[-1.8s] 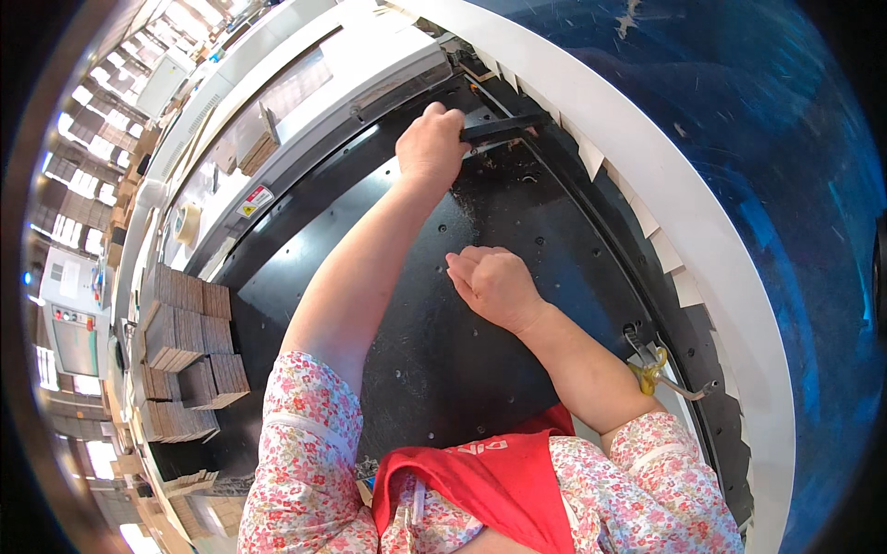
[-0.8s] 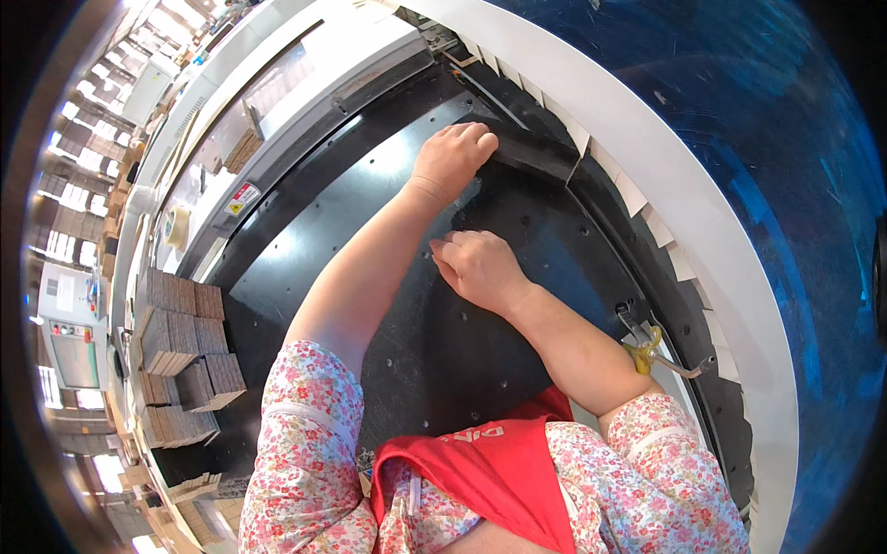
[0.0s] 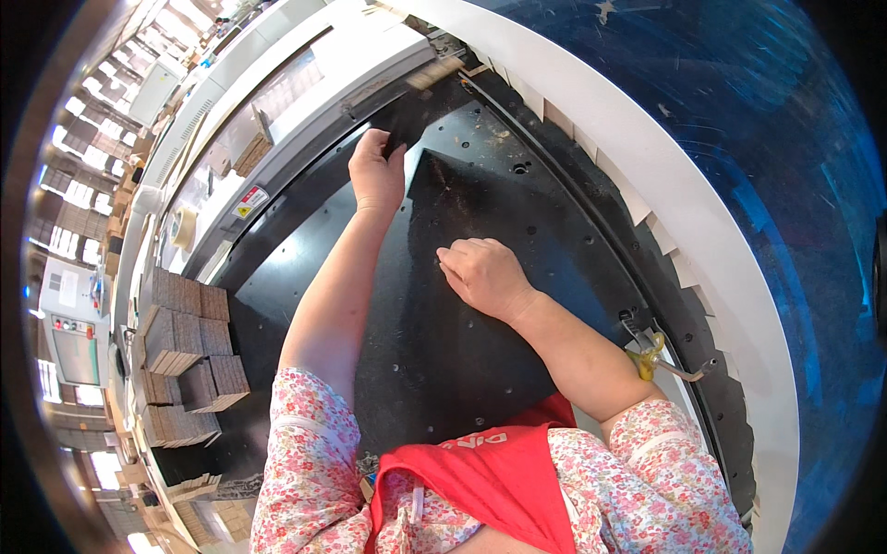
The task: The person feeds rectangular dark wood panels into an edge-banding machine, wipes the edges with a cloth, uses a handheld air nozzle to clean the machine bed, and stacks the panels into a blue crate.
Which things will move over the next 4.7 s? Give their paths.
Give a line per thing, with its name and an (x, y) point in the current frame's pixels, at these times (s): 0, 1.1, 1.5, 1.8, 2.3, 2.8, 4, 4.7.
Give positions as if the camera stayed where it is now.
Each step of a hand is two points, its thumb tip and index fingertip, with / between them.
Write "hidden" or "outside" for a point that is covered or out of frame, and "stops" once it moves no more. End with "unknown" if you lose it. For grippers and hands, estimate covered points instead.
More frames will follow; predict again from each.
dark wood panel with two holes: (413, 108) (410, 175) (408, 186) (369, 168) (360, 240) (361, 243) (368, 240) (376, 246)
yellow air nozzle gun: (647, 356) (647, 356) (647, 356) (646, 357) (534, 403) (658, 310) (671, 333) (594, 220)
left hand: (402, 147)/(389, 142) (374, 185)/(374, 169) (389, 200)/(408, 185) (331, 197)/(324, 180) (339, 259)/(335, 254) (346, 263)/(333, 259) (380, 289)/(340, 259) (388, 292)/(350, 263)
right hand: (444, 267)/(443, 260) (615, 395)/(617, 391) (650, 361)/(666, 338) (631, 350)/(643, 317) (555, 399)/(566, 379) (645, 293)/(639, 289) (686, 295)/(660, 294) (611, 168)/(590, 180)

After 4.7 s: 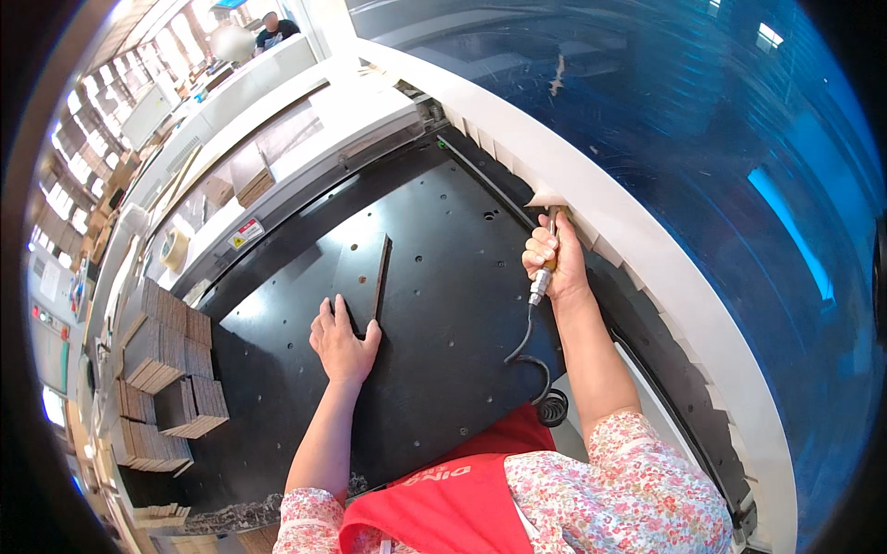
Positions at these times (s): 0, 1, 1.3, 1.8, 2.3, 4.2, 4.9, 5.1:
dark wood panel with two holes: (360, 284) (367, 284) (365, 286) (368, 283) (366, 283) (204, 395) outside outside
yellow air nozzle gun: (550, 247) (562, 240) (573, 252) (589, 281) (567, 290) hidden hidden hidden
left hand: (371, 326)/(336, 298) (385, 317)/(346, 293) (383, 320)/(347, 295) (386, 319)/(345, 295) (385, 319)/(345, 296) (265, 413)/(224, 415) outside outside
right hand: (564, 210)/(546, 220) (561, 202)/(563, 222) (568, 212)/(572, 231) (600, 240)/(585, 251) (575, 255)/(558, 269) (466, 361)/(459, 348) (418, 338)/(415, 330) (420, 324)/(417, 314)

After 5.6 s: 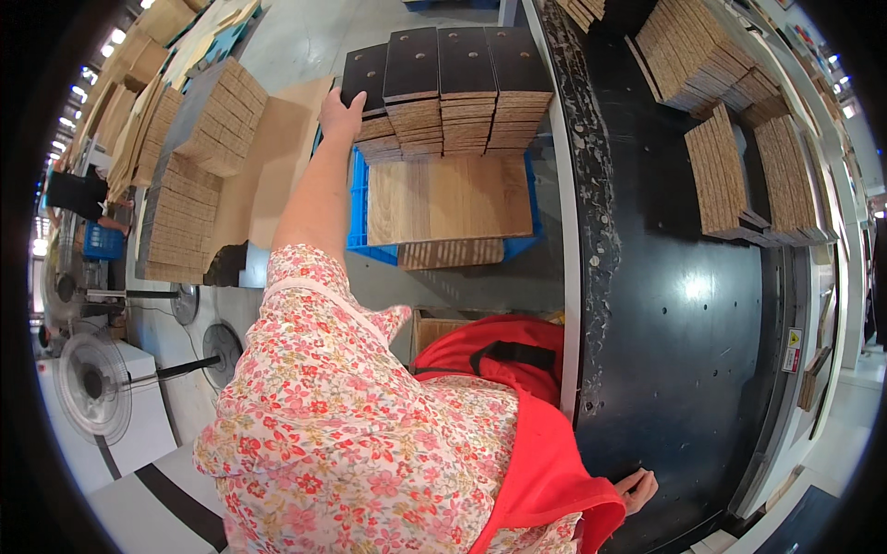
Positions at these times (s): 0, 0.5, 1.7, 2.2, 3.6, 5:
plain dark wood panel: hidden hidden hidden hidden (764, 267) (683, 434)
left hand: (364, 94)/(339, 88) (357, 96)/(342, 90) (370, 122)/(379, 76) (376, 80)/(372, 38) (726, 246)/(734, 249) (666, 399)/(691, 396)
right hand: (642, 472)/(647, 471) (641, 472)/(646, 471) (644, 473)/(650, 470) (636, 471)/(643, 468) (638, 465)/(643, 463) (666, 457)/(671, 457)

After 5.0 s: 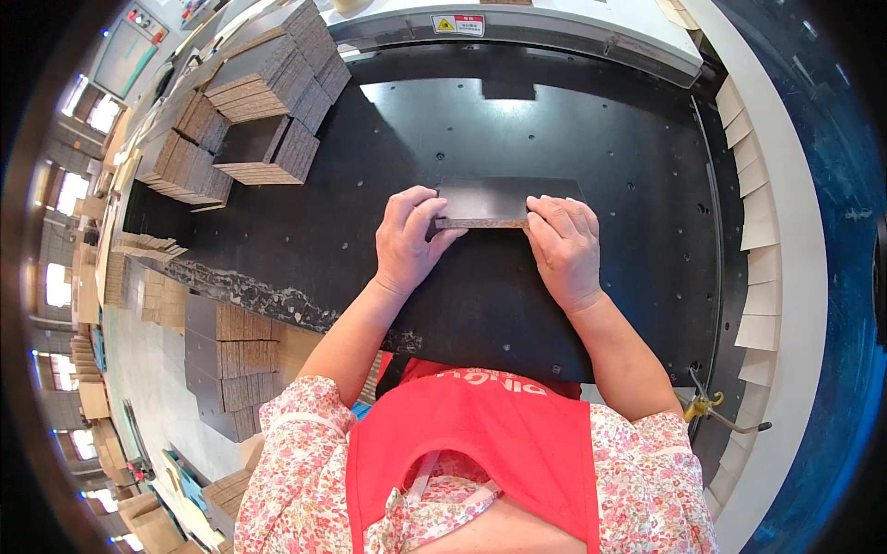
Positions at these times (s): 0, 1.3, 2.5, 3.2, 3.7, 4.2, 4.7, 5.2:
plain dark wood panel: (502, 202) (498, 173) (489, 269) (637, 159) (631, 175) (631, 154) (606, 183) (627, 173)
dark wood panel with two holes: hidden hidden hidden hidden hidden (556, 58) (557, 53) (549, 76)
left hand: (455, 228)/(442, 203) (435, 208)/(440, 198) (433, 314)/(434, 300) (435, 305)/(432, 263) (436, 300)/(441, 273) (465, 208)/(464, 192) (538, 100)/(525, 70) (510, 101)/(501, 81)
right hand: (532, 225)/(532, 219) (519, 241)/(519, 227) (487, 323)/(482, 311) (627, 195)/(632, 197) (649, 186)/(645, 180) (659, 190)/(663, 175) (579, 228)/(591, 208) (603, 211)/(613, 199)

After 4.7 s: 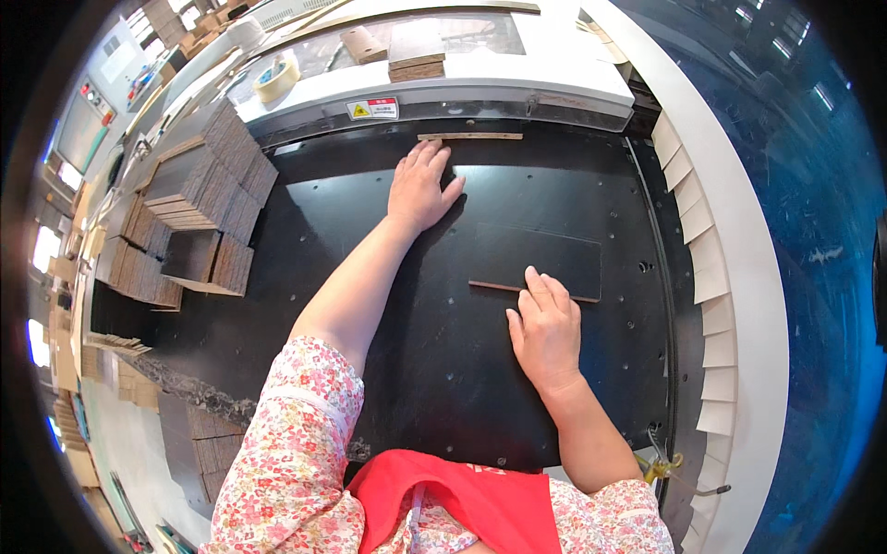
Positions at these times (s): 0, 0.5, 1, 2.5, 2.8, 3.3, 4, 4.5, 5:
plain dark wood panel: (536, 265) (559, 248) (567, 239) (615, 147) (616, 141) (617, 141) (618, 144) (625, 136) (625, 136)
dark wood panel with two holes: (470, 133) (462, 163) (392, 240) (410, 211) (418, 205) (418, 206) (393, 209) (402, 219) (525, 212)
left hand: (461, 181)/(446, 148) (432, 187)/(421, 166) (384, 270)/(363, 257) (396, 268)/(366, 227) (393, 271)/(365, 228) (392, 272)/(366, 229) (403, 268)/(371, 227) (406, 251)/(357, 211) (503, 239)/(459, 191)
right hand: (512, 316)/(522, 295) (537, 292)/(547, 278) (547, 285)/(556, 270) (577, 161)/(607, 165) (579, 143)/(618, 156) (582, 144)/(621, 158) (584, 146)/(620, 157) (566, 213)/(589, 206) (524, 318)/(537, 300)

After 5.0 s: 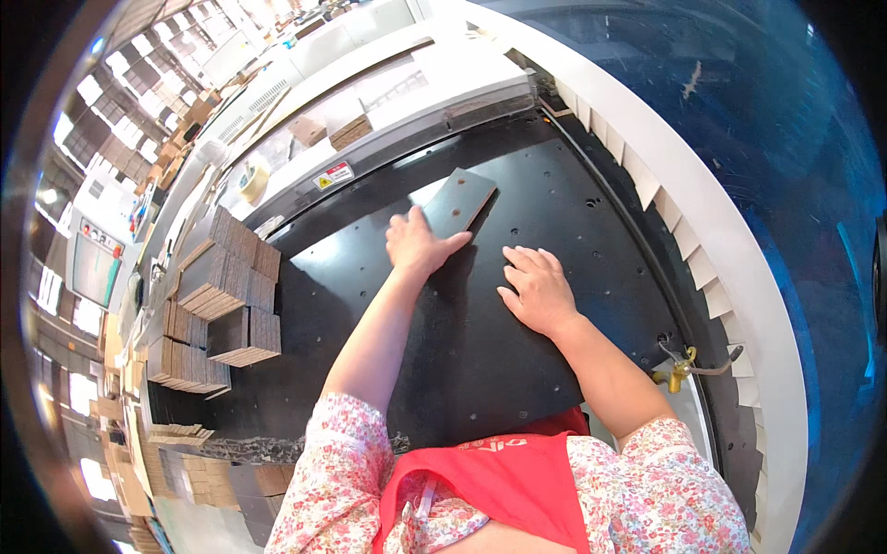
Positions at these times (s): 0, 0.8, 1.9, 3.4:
dark wood panel with two holes: (456, 205) (552, 146) (495, 126) (486, 192)
left hand: (463, 237)/(415, 216) (529, 168)/(536, 153) (484, 147)/(475, 140) (447, 203)/(442, 191)

